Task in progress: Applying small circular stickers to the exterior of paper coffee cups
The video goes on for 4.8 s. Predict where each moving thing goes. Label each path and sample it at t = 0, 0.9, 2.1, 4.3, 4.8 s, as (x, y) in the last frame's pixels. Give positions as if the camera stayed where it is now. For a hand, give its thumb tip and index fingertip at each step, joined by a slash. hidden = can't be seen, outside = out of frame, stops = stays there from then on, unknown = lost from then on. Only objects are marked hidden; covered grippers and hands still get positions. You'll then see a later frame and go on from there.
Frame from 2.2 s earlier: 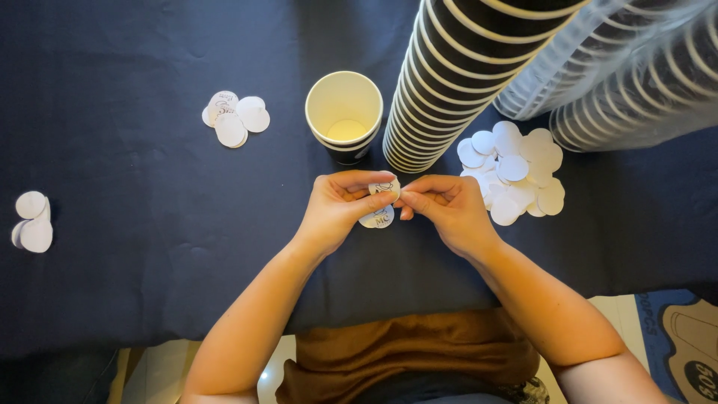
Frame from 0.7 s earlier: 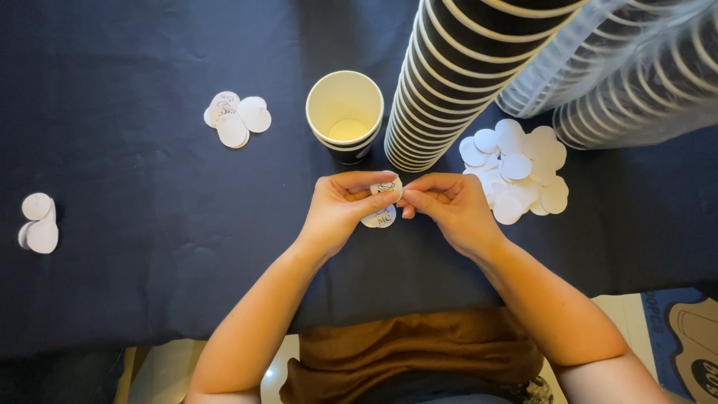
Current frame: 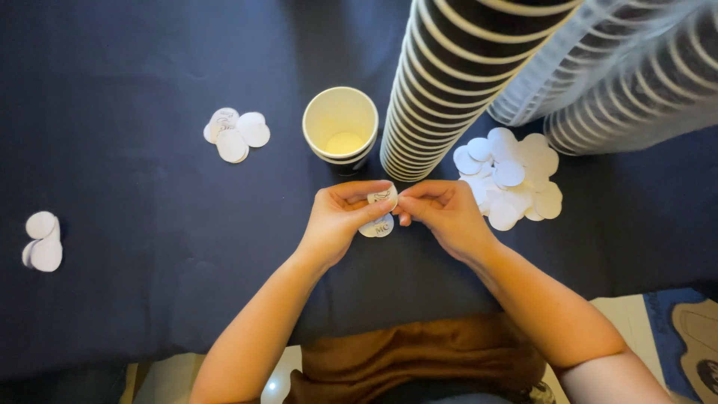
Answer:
left hand: (396, 207)/(391, 184) (403, 208)/(388, 214) (360, 191)/(366, 202) outside (457, 324)/(361, 114)
right hand: (401, 201)/(397, 199) (397, 207)/(394, 204) (503, 168)/(503, 179) unknown

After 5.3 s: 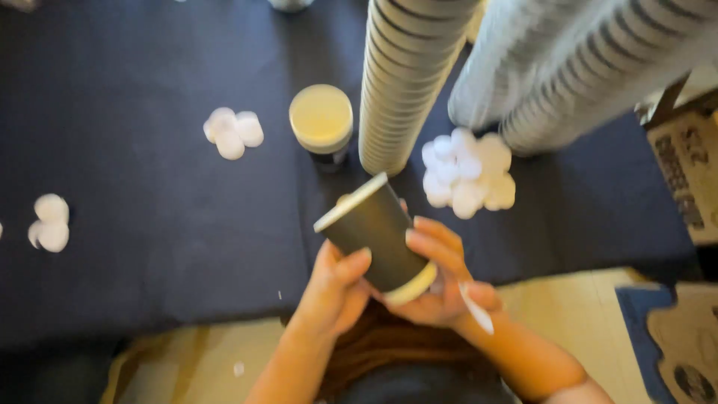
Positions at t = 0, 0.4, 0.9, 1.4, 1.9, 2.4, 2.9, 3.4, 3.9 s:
round white logo sticker: (478, 312) (451, 207) (427, 199) (429, 246) (431, 217) (415, 233) (378, 246) (359, 241) (369, 239)
black paper coffee cup: (376, 239) (337, 232) (357, 225) (358, 221) (356, 223) (346, 229) (345, 234) (341, 224) (349, 222)
left hand: (375, 243)/(382, 198) (344, 248)/(328, 210) (338, 241)/(322, 215) (367, 236)/(349, 205) (366, 247)/(346, 201) (355, 251)/(336, 206) (340, 246)/(339, 207) (326, 242)/(326, 200) (367, 252)/(331, 201)
right hand: (369, 294)/(451, 274) (416, 270)/(454, 218) (397, 257)/(423, 213) (376, 269)/(419, 229) (434, 227)/(428, 224) (407, 249)/(418, 241) (381, 245)/(380, 247) (373, 245)/(397, 208) (381, 242)/(410, 210)

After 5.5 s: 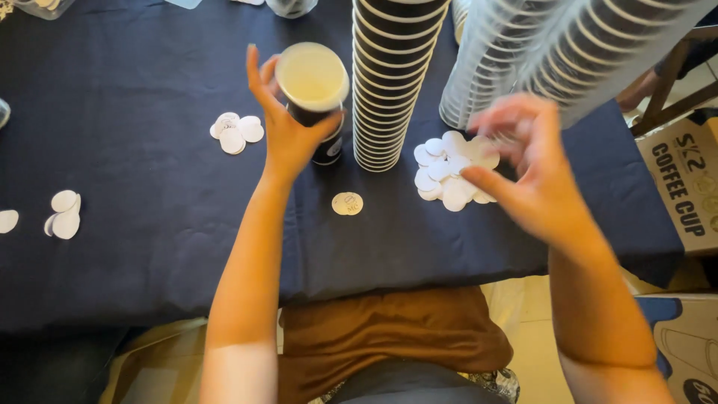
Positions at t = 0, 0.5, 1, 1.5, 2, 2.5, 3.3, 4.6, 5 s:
black paper coffee cup: (313, 90) (313, 102) (313, 115) stops
black paper coffee cup: hidden hidden hidden (429, 189) (393, 187) stops
round white logo sticker: (350, 203) (350, 203) (350, 203) (344, 205) (332, 196) (354, 226) (362, 239) stops

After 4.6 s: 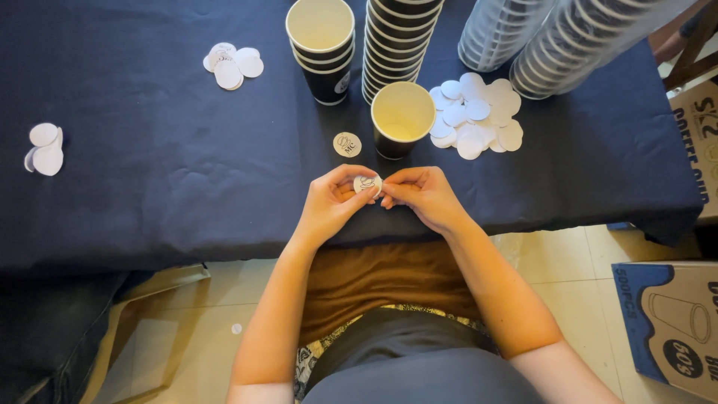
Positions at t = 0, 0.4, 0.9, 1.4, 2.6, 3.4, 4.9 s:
round white logo sticker: (367, 185) (368, 186) (368, 185) (367, 185) (368, 187) (377, 185) (388, 195)
left hand: (377, 191)/(376, 173) (377, 192)/(376, 173) (377, 192)/(376, 173) (377, 191)/(376, 172) (378, 193)/(377, 175) (379, 194)/(373, 186) (385, 205)/(366, 224)
right hand: (385, 189)/(381, 187) (386, 188)/(381, 187) (385, 188)/(381, 186) (384, 187)/(380, 186) (385, 189)/(382, 189) (385, 192)/(382, 189) (394, 200)/(400, 194)

